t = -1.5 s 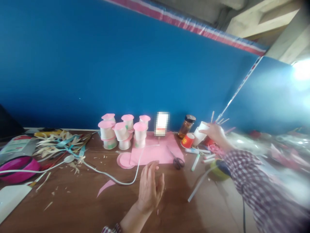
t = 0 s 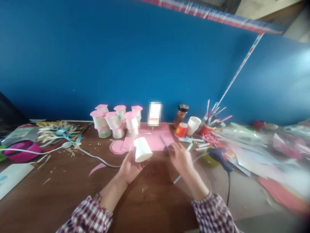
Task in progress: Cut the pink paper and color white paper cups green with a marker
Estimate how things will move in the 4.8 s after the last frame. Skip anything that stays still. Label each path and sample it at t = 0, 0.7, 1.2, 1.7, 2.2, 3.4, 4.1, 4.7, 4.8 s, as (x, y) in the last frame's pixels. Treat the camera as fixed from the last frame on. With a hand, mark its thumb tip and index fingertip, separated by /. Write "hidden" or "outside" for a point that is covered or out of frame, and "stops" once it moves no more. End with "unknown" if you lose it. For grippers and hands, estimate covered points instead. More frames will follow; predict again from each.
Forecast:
white paper cup: (142, 150) (147, 157) (153, 173) (153, 181) (155, 185) (149, 178) (146, 160) (150, 166) (152, 165)
green marker with white barrel: (189, 148) (180, 146) (156, 151) (159, 156) (155, 159) (147, 154) (144, 152) (141, 150) (139, 154)
green marker cap: (191, 145) (181, 137) (156, 146) (161, 150) (157, 154) (183, 148) (186, 150) stops
left hand: (136, 148)/(142, 145) (140, 155)/(149, 153) (147, 167)/(157, 163) (147, 175)/(161, 168) (150, 178)/(163, 171) (141, 174)/(154, 161) (138, 156)/(149, 151) (142, 161)/(155, 157) (142, 162)/(155, 156)
right hand: (172, 149)/(170, 148) (178, 146)/(178, 146) (155, 159)/(154, 158) (160, 152)/(155, 154) (157, 152)/(154, 162) (182, 149)/(186, 149) (149, 173)/(151, 158) (146, 176)/(145, 162) (146, 174)/(146, 162)

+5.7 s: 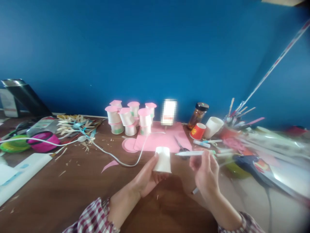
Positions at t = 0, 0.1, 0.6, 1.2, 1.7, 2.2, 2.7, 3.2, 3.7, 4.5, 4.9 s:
green marker with white barrel: (195, 153) (194, 153) (193, 161) (192, 165) (191, 166) (189, 168) (189, 168) (189, 167) (188, 168) stops
right hand: (205, 149)/(195, 152) (202, 150)/(195, 153) (191, 158)/(186, 157) (184, 166)/(181, 167) (183, 166)/(180, 166) (181, 167)/(177, 168) (180, 167)/(177, 170) (181, 167)/(177, 169) (180, 167)/(177, 167) (179, 168)/(177, 169) (180, 169)/(177, 171)

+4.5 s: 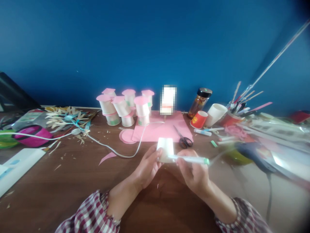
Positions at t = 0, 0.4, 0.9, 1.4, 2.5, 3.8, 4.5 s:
right hand: (180, 159)/(178, 160) (181, 160)/(178, 161) (182, 160)/(180, 161) (182, 158)/(178, 161) (181, 158)/(178, 159) (184, 156)/(181, 157) (185, 155)/(182, 157)

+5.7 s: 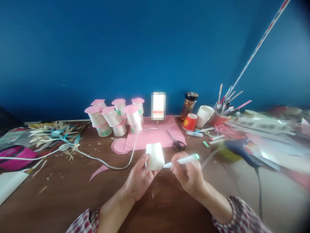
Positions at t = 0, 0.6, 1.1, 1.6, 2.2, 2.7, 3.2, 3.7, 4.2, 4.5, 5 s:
white paper cup: (155, 157) (154, 155) (153, 154) (154, 154) (152, 152) (153, 154) (153, 153) (150, 150) (149, 145) stops
green marker with white barrel: (182, 161) (185, 170) (181, 169) (179, 168) (180, 164) (182, 161) (180, 165) (177, 146) (179, 141) (179, 149) (175, 157)
left hand: (149, 153)/(154, 151) (148, 152)/(154, 147) (149, 153)/(151, 152) (149, 153)/(153, 151) (146, 151)/(150, 149) (148, 153)/(152, 151) (147, 152)/(150, 150) (145, 149)/(150, 144) (146, 145)/(150, 144) (147, 145)/(152, 145) (146, 147)/(150, 147)
right hand: (175, 162)/(173, 167) (175, 166)/(171, 165) (171, 167)/(167, 165) (170, 168)/(165, 165) (172, 165)/(169, 163) (173, 163)/(169, 161) (171, 166)/(168, 164) (169, 146)/(169, 150) (170, 138)/(171, 137) (169, 149)/(168, 150) (164, 157)/(163, 153)

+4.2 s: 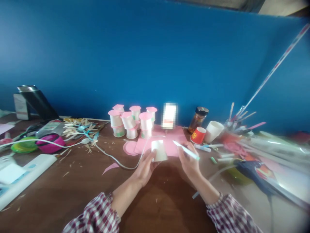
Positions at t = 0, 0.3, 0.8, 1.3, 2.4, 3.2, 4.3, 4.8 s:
green marker with white barrel: (186, 151) (186, 159) (182, 166) stops
right hand: (179, 147)/(179, 146) (177, 157)/(176, 158) (172, 164)/(171, 160) stops

